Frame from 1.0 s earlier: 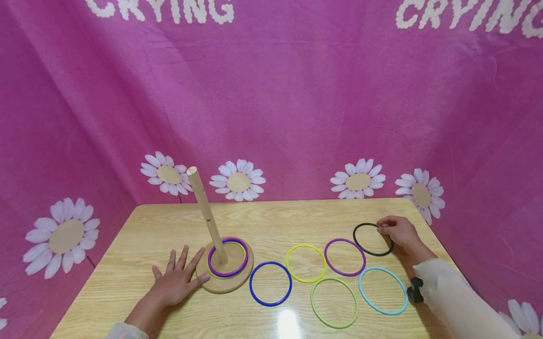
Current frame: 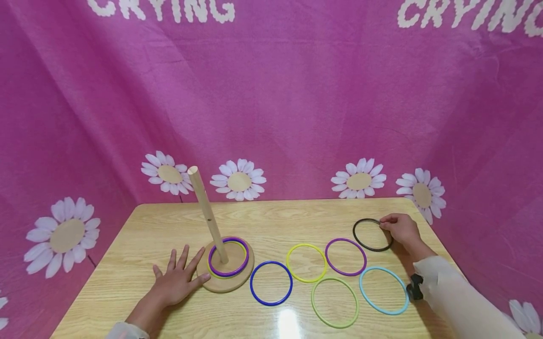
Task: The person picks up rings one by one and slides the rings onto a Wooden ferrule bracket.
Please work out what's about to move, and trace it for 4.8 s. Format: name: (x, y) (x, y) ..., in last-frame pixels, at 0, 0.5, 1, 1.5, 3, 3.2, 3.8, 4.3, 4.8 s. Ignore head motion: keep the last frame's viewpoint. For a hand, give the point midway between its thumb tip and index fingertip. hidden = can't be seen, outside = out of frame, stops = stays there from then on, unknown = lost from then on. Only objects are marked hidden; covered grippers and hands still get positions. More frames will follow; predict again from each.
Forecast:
black plastic ring: (372, 234) (369, 228) (354, 223) (333, 216) (251, 178) (238, 175) (212, 183) (218, 202) (226, 222)
right hand: (379, 222) (377, 218) (363, 212) (344, 205) (267, 167) (256, 162) (233, 168) (238, 185) (244, 205)

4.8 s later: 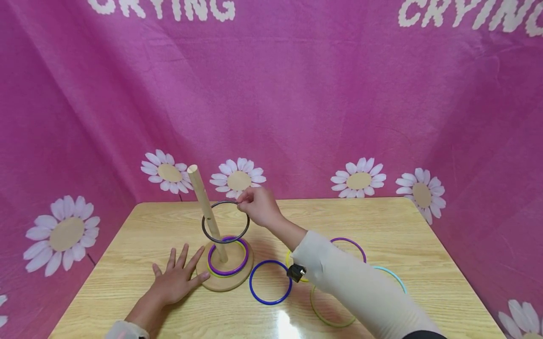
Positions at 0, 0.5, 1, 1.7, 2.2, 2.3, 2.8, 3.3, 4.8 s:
black plastic ring: (226, 221) (230, 239) (229, 251) (228, 254) stops
right hand: (244, 204) (247, 221) (248, 234) (248, 239) (249, 238) (251, 238) (258, 250) (263, 260) (265, 259)

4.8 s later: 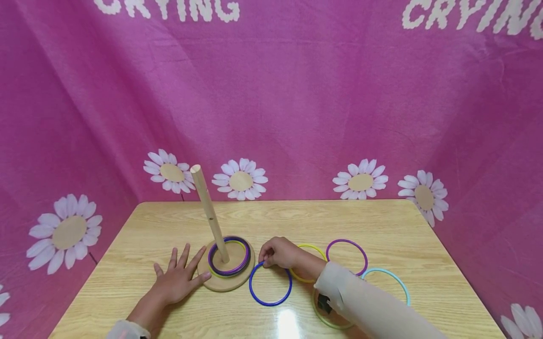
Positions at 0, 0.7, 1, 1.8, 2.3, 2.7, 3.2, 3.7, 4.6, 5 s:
dark blue plastic ring: (271, 283) (267, 275) (263, 267) (242, 220) (226, 188) (214, 178) (219, 197) (223, 218) (228, 245) (229, 253)
right hand: (266, 260) (268, 253) (265, 245) (249, 199) (241, 170) (234, 161) (236, 180) (239, 198) (246, 228) (248, 236)

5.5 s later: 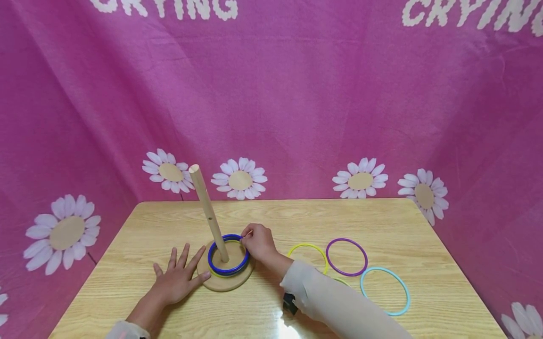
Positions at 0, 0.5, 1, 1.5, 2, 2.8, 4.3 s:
yellow plastic ring: (307, 263) (307, 263) (307, 263) (307, 263) (307, 263) (307, 262) (295, 254)
right hand: (247, 237) (247, 237) (254, 235) (269, 234) (293, 232) (302, 243) (301, 237)

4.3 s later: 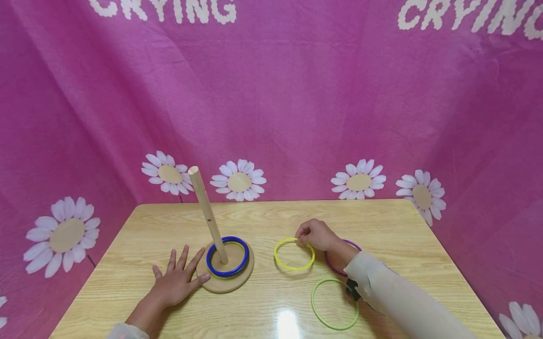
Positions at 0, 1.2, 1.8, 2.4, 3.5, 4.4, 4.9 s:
yellow plastic ring: (294, 255) (256, 195) (236, 169) (209, 182) (222, 232) (227, 253) (227, 256)
right hand: (300, 238) (268, 184) (250, 158) (230, 166) (240, 214) (247, 237) (247, 239)

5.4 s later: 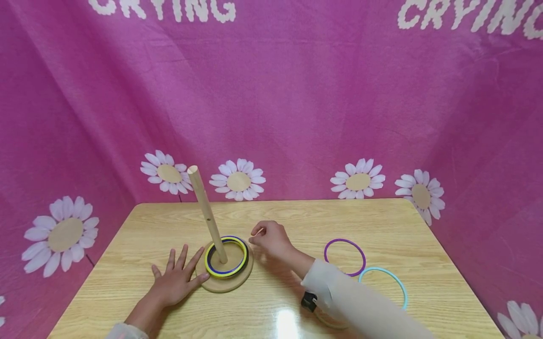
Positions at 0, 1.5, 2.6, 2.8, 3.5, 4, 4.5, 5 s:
purple plastic ring: (344, 257) (344, 257) (345, 258) (345, 258) (345, 257) (337, 249) (310, 233) (277, 210)
right hand: (256, 236) (349, 235) (347, 240) (347, 241) (348, 239) (344, 234) (319, 219) (289, 198)

